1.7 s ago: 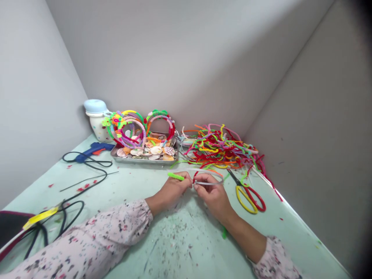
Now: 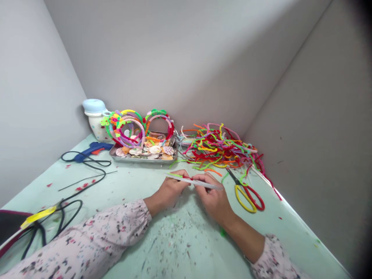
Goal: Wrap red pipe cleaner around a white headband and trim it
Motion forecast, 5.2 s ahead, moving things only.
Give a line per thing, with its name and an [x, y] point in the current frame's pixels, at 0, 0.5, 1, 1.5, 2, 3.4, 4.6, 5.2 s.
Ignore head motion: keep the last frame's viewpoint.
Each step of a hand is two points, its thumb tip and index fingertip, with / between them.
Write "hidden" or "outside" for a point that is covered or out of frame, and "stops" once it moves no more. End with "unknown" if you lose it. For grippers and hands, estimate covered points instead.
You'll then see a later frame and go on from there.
red pipe cleaner: [192, 180] [194, 184] [197, 190] [198, 193] [198, 194] [199, 196] [202, 204] [203, 205]
right hand: [197, 182]/[193, 180] [198, 181]/[193, 183] [198, 181]/[193, 183] [198, 180]/[195, 186] [197, 182]/[196, 190] [197, 180]/[201, 193] [199, 178]/[199, 186] [200, 178]/[197, 190]

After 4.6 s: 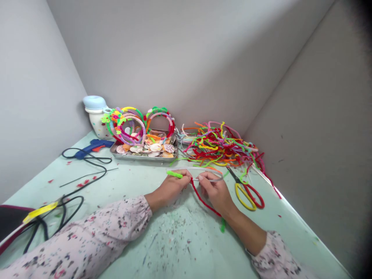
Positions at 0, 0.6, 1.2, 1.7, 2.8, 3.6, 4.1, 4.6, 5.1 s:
red pipe cleaner: [203, 201] [203, 203] [202, 201] [203, 201] [208, 201] [212, 192] [213, 181] [214, 180] [213, 177]
right hand: [200, 176]/[199, 184] [201, 176]/[198, 188] [200, 177]/[198, 189] [201, 176]/[200, 190] [194, 182]/[193, 179] [195, 181]/[195, 180] [195, 183]/[197, 183] stops

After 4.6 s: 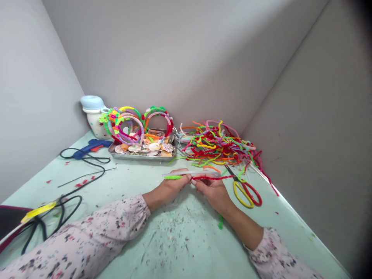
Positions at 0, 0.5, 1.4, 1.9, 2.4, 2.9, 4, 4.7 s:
right hand: [194, 180]/[194, 182] [194, 180]/[193, 183] [198, 179]/[198, 188] [197, 179]/[197, 190] [196, 178]/[197, 190] [197, 179]/[198, 190] [197, 178]/[198, 190] [197, 177]/[196, 187]

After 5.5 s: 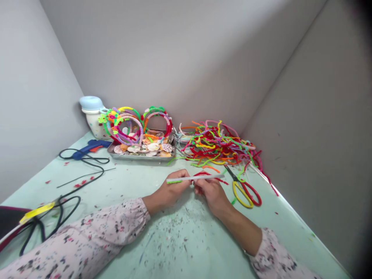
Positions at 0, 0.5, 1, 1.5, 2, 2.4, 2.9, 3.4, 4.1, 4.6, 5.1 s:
white headband partly wrapped in green: [195, 177] [196, 182] [197, 185] [196, 177] [196, 177] [195, 177] [197, 187] [196, 188] [194, 175] [193, 177] [193, 183]
red pipe cleaner: [208, 174] [208, 173] [207, 174] [205, 170] [196, 168] [201, 166] [202, 165] [202, 166] [194, 169] [191, 175] [191, 178]
right hand: [197, 180]/[196, 190] [197, 179]/[195, 185] [196, 180]/[195, 186] [194, 178]/[194, 176] [195, 178]/[194, 168] [195, 179]/[194, 181] [195, 180]/[196, 184] [194, 179]/[195, 184] [193, 179]/[190, 176] stops

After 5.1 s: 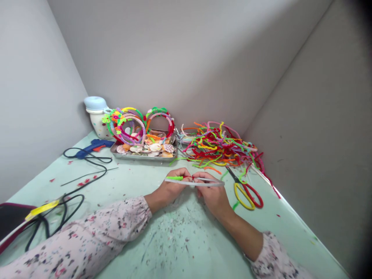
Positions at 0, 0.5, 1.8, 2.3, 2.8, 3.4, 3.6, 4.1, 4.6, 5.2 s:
white headband partly wrapped in green: [195, 184] [194, 180] [196, 176] [197, 176] [197, 176] [199, 176] [199, 176] [198, 176] [197, 177] [195, 177]
red pipe cleaner: [193, 179] [193, 178] [203, 201] [203, 201] [205, 202] [204, 202] [205, 201] [204, 202] [205, 201] [204, 196]
right hand: [196, 179]/[194, 179] [199, 177]/[194, 179] [198, 179]/[196, 187] [198, 179]/[197, 187] [198, 180]/[198, 189] [196, 180]/[196, 187] [197, 180]/[196, 188] [196, 180]/[196, 187] [195, 180]/[196, 188] [194, 180]/[192, 179]

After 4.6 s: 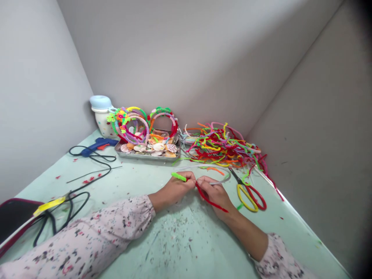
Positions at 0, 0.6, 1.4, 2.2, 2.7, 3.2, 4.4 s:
red pipe cleaner: [209, 201] [207, 196] [209, 190] [206, 179] [203, 168] [198, 169] [199, 167]
left hand: [193, 182]/[192, 187] [192, 179]/[190, 183] [191, 180]/[188, 185] [192, 180]/[190, 185] [194, 179]/[191, 185] [196, 179]/[193, 187] [201, 181]/[200, 189]
right hand: [199, 180]/[199, 188] [197, 180]/[195, 179] [199, 181]/[196, 183] [199, 180]/[198, 185] [200, 180]/[198, 184] [199, 179]/[198, 184] [201, 181]/[201, 186]

